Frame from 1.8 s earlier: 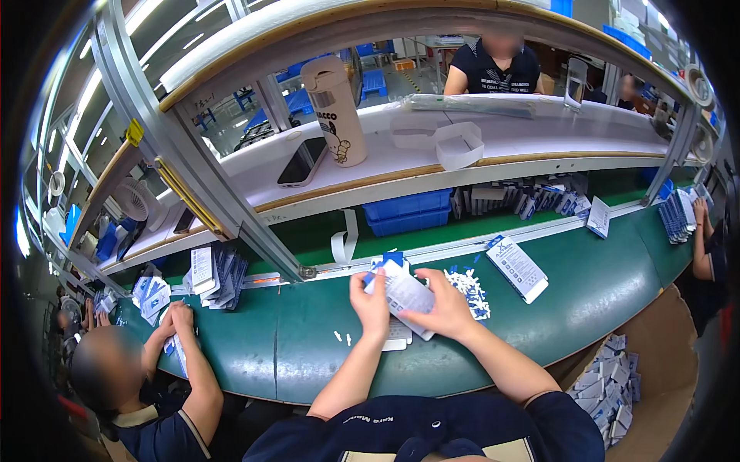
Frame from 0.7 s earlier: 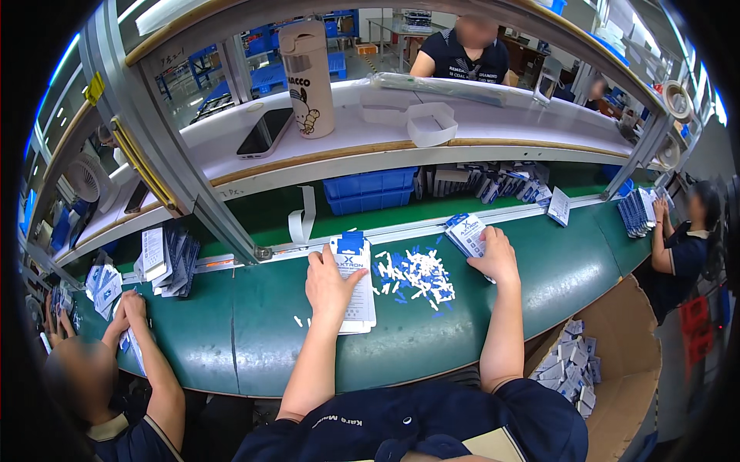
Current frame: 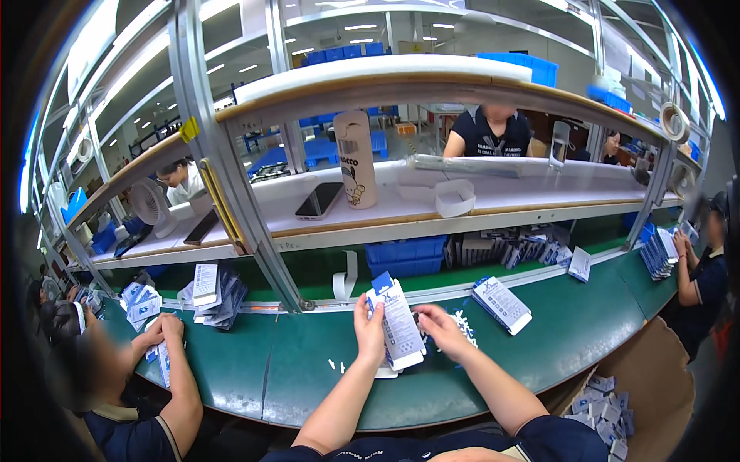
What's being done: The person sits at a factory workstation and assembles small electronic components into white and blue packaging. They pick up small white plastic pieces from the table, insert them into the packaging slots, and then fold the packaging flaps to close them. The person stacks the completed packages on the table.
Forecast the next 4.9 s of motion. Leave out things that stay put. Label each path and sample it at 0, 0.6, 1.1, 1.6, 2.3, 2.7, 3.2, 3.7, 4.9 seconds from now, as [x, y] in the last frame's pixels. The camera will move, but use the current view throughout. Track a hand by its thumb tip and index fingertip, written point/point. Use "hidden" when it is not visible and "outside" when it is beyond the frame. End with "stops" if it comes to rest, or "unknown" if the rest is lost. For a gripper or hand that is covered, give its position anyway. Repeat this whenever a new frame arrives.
white and blue flat packaging box: [398, 323] [389, 320] [386, 317] [453, 286] [431, 300] [436, 303] [436, 304] [442, 299] [423, 296]
left hand: [380, 304]/[366, 293] [377, 304]/[369, 287] [361, 298]/[362, 289] [398, 316]/[402, 308] [390, 312]/[392, 303] [398, 321]/[399, 311] [400, 316]/[400, 307] [409, 313]/[408, 311] [409, 313]/[414, 313]
right hand: [420, 317]/[415, 310] [391, 333]/[386, 304] [407, 351]/[391, 319] [475, 295]/[437, 277] [447, 312]/[425, 281] [448, 315]/[428, 289] [452, 314]/[430, 287] [457, 311]/[438, 281] [441, 302]/[423, 303]

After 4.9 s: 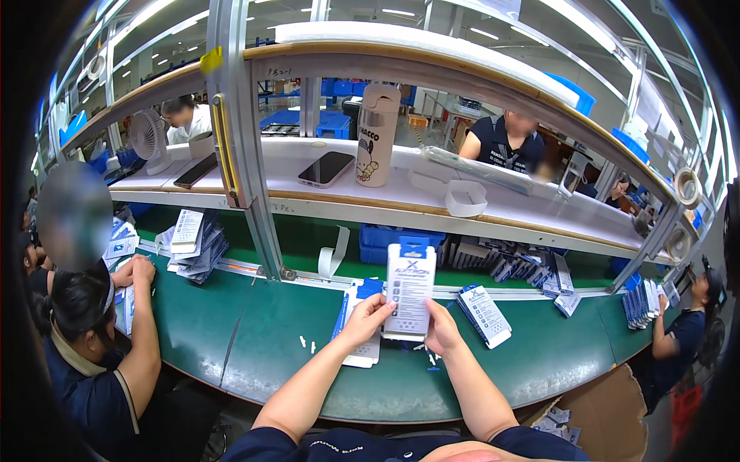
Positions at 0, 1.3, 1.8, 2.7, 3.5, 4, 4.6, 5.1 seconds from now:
white and blue flat packaging box: [409, 290] [417, 305] [394, 325] [399, 343] [396, 342] [398, 344] [395, 346] [399, 352]
left hand: [392, 304]/[396, 304] [401, 316]/[409, 323] [380, 293]/[388, 306] [397, 310]/[389, 309] [397, 314]/[393, 311] [399, 311]/[388, 302] [397, 313]/[391, 307] [397, 317]/[396, 319]
right hand: [426, 299]/[408, 297] [432, 292]/[419, 299] [402, 310]/[402, 299] [409, 305]/[416, 301] [406, 315]/[404, 297] [409, 311]/[408, 305] [406, 314]/[405, 308] [403, 316]/[400, 318]

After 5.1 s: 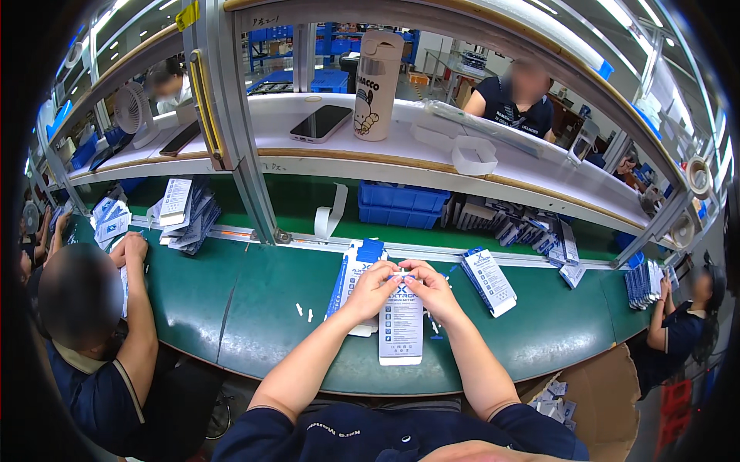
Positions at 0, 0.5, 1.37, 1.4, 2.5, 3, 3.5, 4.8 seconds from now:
white and blue flat packaging box: [401, 319] [394, 322] [395, 319] [395, 319] [394, 300] [397, 313] [396, 310] [396, 318]
left hand: [399, 281]/[398, 283] [400, 284]/[405, 285] [400, 284]/[399, 287] [399, 284]/[398, 287] [390, 265]/[379, 252] [393, 267]/[388, 273] [387, 264]/[386, 268] [401, 273]/[385, 280]
right hand: [406, 281]/[402, 282] [406, 285]/[402, 290] [407, 284]/[402, 288] [406, 284]/[402, 288] [413, 270]/[415, 253] [414, 274]/[420, 277] [420, 268]/[409, 268] [422, 276]/[424, 288]

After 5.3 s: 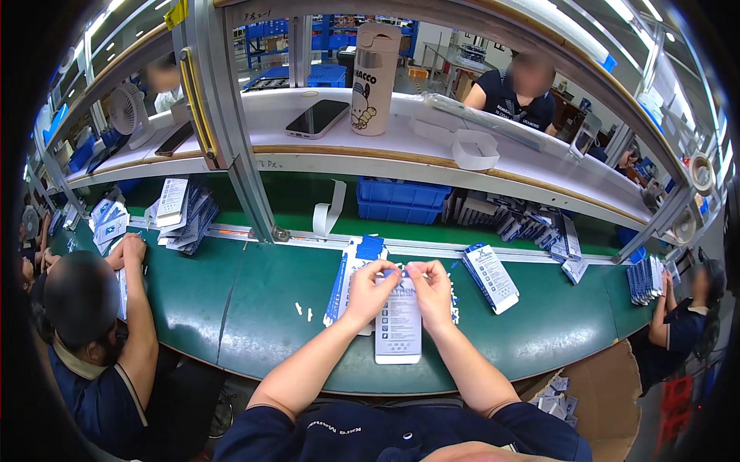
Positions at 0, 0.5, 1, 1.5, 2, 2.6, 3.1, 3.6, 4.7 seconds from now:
white and blue flat packaging box: [399, 318] [438, 260] [489, 272] [495, 275] stops
white and blue flat packaging box: [361, 285] [361, 285] [361, 285] [363, 273] [396, 252] [404, 274] [427, 262] [420, 268] [420, 269]
left hand: [399, 275]/[396, 274] [374, 254]/[364, 254] [375, 286]/[345, 258] [352, 249]/[342, 235] [372, 249]/[366, 235] [370, 253]/[395, 251] [379, 256]/[383, 245] [378, 266]/[381, 257] [387, 274]/[392, 262]
right hand: [409, 268]/[417, 275] [435, 285]/[446, 247] [479, 290]/[497, 266] [424, 268]/[433, 261] [420, 269]/[413, 258] [406, 303]/[413, 270] [430, 284]/[441, 246] [426, 287]/[427, 248] [426, 289]/[424, 252]

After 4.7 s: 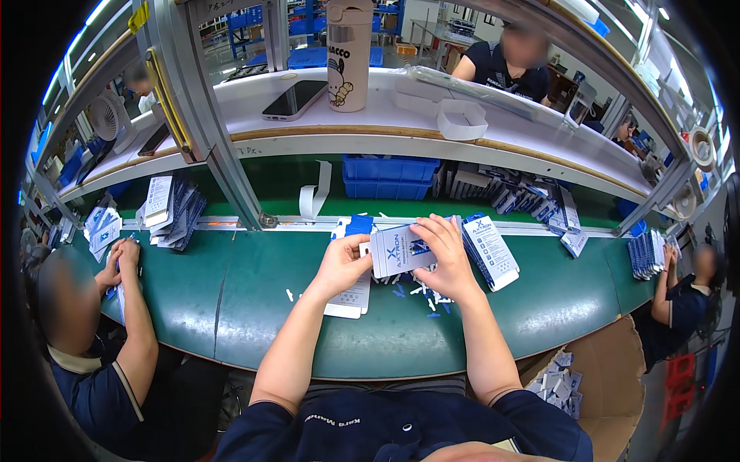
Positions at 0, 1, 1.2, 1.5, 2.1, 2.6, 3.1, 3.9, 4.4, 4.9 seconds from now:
white and blue flat packaging box: [410, 247] [411, 248] [411, 247] [415, 244] [423, 223] [408, 246] [390, 239] [392, 274] [403, 234] [386, 264]
left hand: [377, 254]/[381, 242] [375, 255]/[381, 244] [377, 255]/[382, 246] [377, 248]/[380, 247] [387, 250]/[388, 235] [391, 254]/[385, 268] [374, 240]/[386, 249] [368, 235]/[377, 255] [389, 249]/[391, 272] [369, 236]/[381, 239]
right hand: [419, 267]/[414, 229] [419, 268]/[414, 230] [420, 267]/[415, 230] [424, 264]/[420, 226] [416, 258]/[432, 215] [429, 237]/[406, 237] [408, 255]/[399, 264] [405, 264]/[399, 275] [422, 242]/[411, 257] [405, 255]/[397, 269]

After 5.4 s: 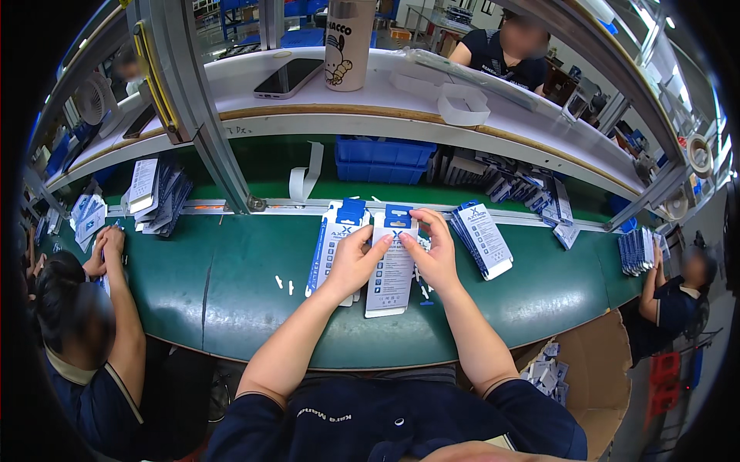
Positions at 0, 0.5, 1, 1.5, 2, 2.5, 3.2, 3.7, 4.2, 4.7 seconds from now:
white and blue flat packaging box: [392, 262] [392, 265] [393, 271] [390, 275] [392, 279] [387, 281] [377, 293] [377, 293] [382, 272] [394, 270]
left hand: [389, 240]/[388, 241] [388, 242]/[380, 225] [387, 243]/[379, 211] [382, 243]/[383, 224] [383, 246]/[385, 227] [383, 243]/[380, 235] [387, 250]/[384, 252] [387, 251]/[384, 249] [389, 241]/[387, 222] [386, 240]/[387, 233]
right hand: [404, 238]/[412, 215] [404, 240]/[407, 218] [401, 245]/[402, 220] [397, 247]/[397, 221] [399, 243]/[396, 230] [398, 244]/[399, 241] [396, 254]/[391, 260] [396, 254]/[392, 263] [405, 236]/[399, 241] [409, 237]/[411, 220]

